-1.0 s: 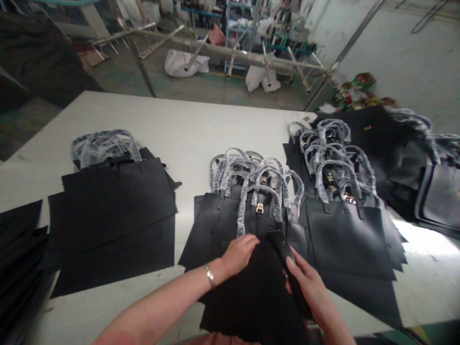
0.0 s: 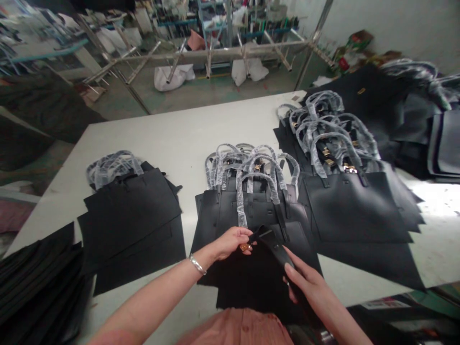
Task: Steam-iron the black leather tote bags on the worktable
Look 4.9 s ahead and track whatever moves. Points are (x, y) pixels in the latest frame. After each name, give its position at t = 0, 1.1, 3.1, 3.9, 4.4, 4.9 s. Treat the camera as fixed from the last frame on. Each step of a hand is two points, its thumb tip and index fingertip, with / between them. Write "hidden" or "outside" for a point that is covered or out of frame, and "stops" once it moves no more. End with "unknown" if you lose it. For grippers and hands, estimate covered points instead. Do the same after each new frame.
black handheld steamer tool with hose: (280, 255) (290, 261) (279, 242) (293, 272) (286, 260) (272, 256)
black leather tote panel with wrapped handle: (259, 271) (265, 277) (261, 248) (269, 274) stops
left hand: (255, 239)/(255, 239) (265, 247)/(263, 246) (271, 253)/(272, 260) (268, 254)/(271, 257) (266, 255)/(271, 255) (234, 253)/(232, 242)
right hand: (286, 264)/(282, 249) (290, 264)/(285, 252) (268, 254)/(270, 249) (290, 284)/(287, 269) (280, 277)/(281, 261) (266, 268)/(272, 249)

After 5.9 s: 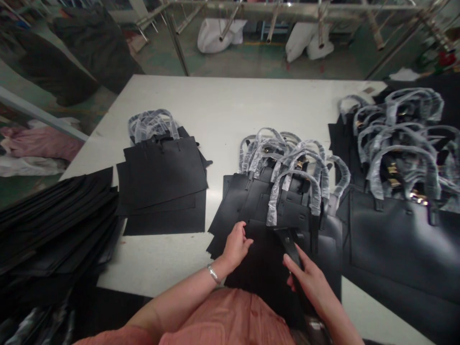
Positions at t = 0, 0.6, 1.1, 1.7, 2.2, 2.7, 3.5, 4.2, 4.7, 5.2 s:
black handheld steamer tool with hose: (291, 254) (298, 260) (297, 271) (289, 262) (274, 247) (257, 242) (265, 229) (295, 256) (371, 312) (357, 303)
black leather tote panel with wrapped handle: (286, 273) (284, 275) (287, 275) (285, 275) (286, 272) (283, 270) (279, 266) (278, 277) (278, 272) (277, 268)
left hand: (249, 240)/(247, 226) (266, 234)/(271, 234) (273, 233)/(268, 236) (271, 212)/(273, 216) (247, 234)/(245, 220) (243, 236)/(238, 225) (245, 236)/(239, 225) (251, 235)/(247, 228) unknown
right hand: (283, 252)/(288, 242) (292, 270)/(301, 256) (292, 279)/(300, 264) (284, 268)/(289, 253) (270, 251)/(275, 236) (251, 241)/(259, 230) (256, 232)/(265, 221) (290, 263)/(297, 243) (361, 312)/(367, 295) (351, 310)/(353, 290)

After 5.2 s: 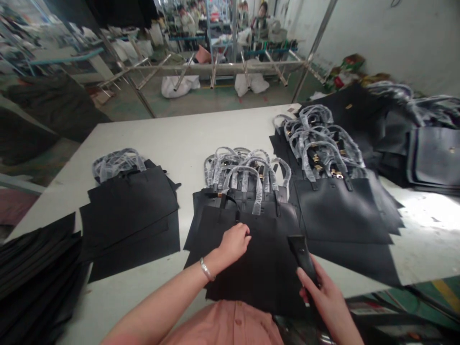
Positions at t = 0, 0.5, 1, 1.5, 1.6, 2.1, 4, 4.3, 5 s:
black handheld steamer tool with hose: (305, 263) (267, 244) (259, 232) (242, 229) (242, 228) (235, 224) hidden (283, 257) (262, 218)
black leather tote panel with wrapped handle: (243, 257) (237, 258) (238, 259) (240, 259) (239, 258) (238, 259) (199, 246) (181, 237) (136, 215)
left hand: (252, 236)/(250, 237) (242, 254)/(244, 244) (243, 254)/(244, 244) (242, 257)/(246, 249) (242, 257)/(245, 249) (242, 256)/(245, 252) (195, 209)/(193, 203) unknown
right hand: (297, 268)/(305, 255) (259, 244)/(264, 235) (253, 232)/(261, 223) (236, 231)/(242, 223) (238, 231)/(243, 224) (229, 230)/(236, 219) unknown

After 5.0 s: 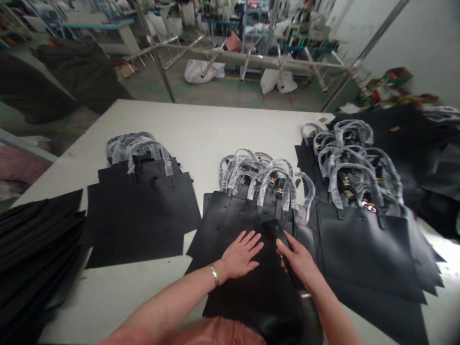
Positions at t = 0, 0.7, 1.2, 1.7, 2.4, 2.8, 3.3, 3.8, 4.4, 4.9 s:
black handheld steamer tool with hose: (281, 243) (265, 232) (247, 230) (243, 228) (307, 262) (325, 270) (332, 262) (323, 249) (335, 260) (315, 272)
black leather tote panel with wrapped handle: (260, 278) (260, 278) (260, 278) (260, 278) (260, 278) (260, 278) (260, 278) (260, 278) (269, 269) (274, 270)
left hand: (260, 265)/(263, 244) (262, 284)/(264, 259) (262, 284)/(261, 263) (261, 284)/(261, 263) (250, 295)/(257, 272) (270, 278)/(278, 261) (269, 279)/(278, 261) unknown
right hand: (277, 239)/(278, 230) (264, 234)/(266, 227) (242, 233)/(245, 223) (240, 231)/(243, 222) (302, 257)/(303, 249) (322, 258)/(321, 262) (330, 253)/(327, 249) (317, 238)/(314, 239) (333, 262)/(333, 254) (316, 283)/(318, 271)

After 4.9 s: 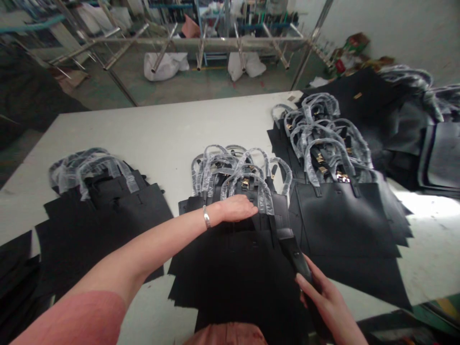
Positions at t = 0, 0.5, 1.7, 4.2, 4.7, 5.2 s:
black handheld steamer tool with hose: (298, 261) (271, 277) (279, 281) hidden hidden (292, 285)
black leather tote panel with wrapped handle: (248, 278) (247, 304) (256, 317) hidden hidden (247, 301)
left hand: (250, 216)/(249, 217) (240, 250)/(243, 258) (255, 283)/(254, 263) outside/(23, 275) unknown
right hand: (297, 275)/(302, 257) (274, 294)/(272, 266) (280, 298)/(278, 268) unknown

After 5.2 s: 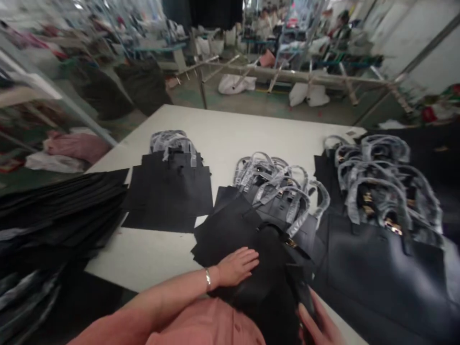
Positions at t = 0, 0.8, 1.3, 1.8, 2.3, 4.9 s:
black handheld steamer tool with hose: (301, 289) (300, 260) (275, 256) (270, 242) (247, 226) hidden
black leather tote panel with wrapped handle: (259, 273) (263, 274) (259, 272) (259, 270) (258, 269) (254, 249)
left hand: (253, 276)/(260, 264) (264, 281)/(270, 267) (253, 269)/(260, 260) (253, 269)/(261, 261) (250, 270)/(257, 269) (259, 229)/(253, 210)
right hand: (299, 300)/(302, 287) (290, 263)/(301, 252) (270, 252)/(277, 244) (266, 244)/(274, 236) (245, 234)/(252, 223) unknown

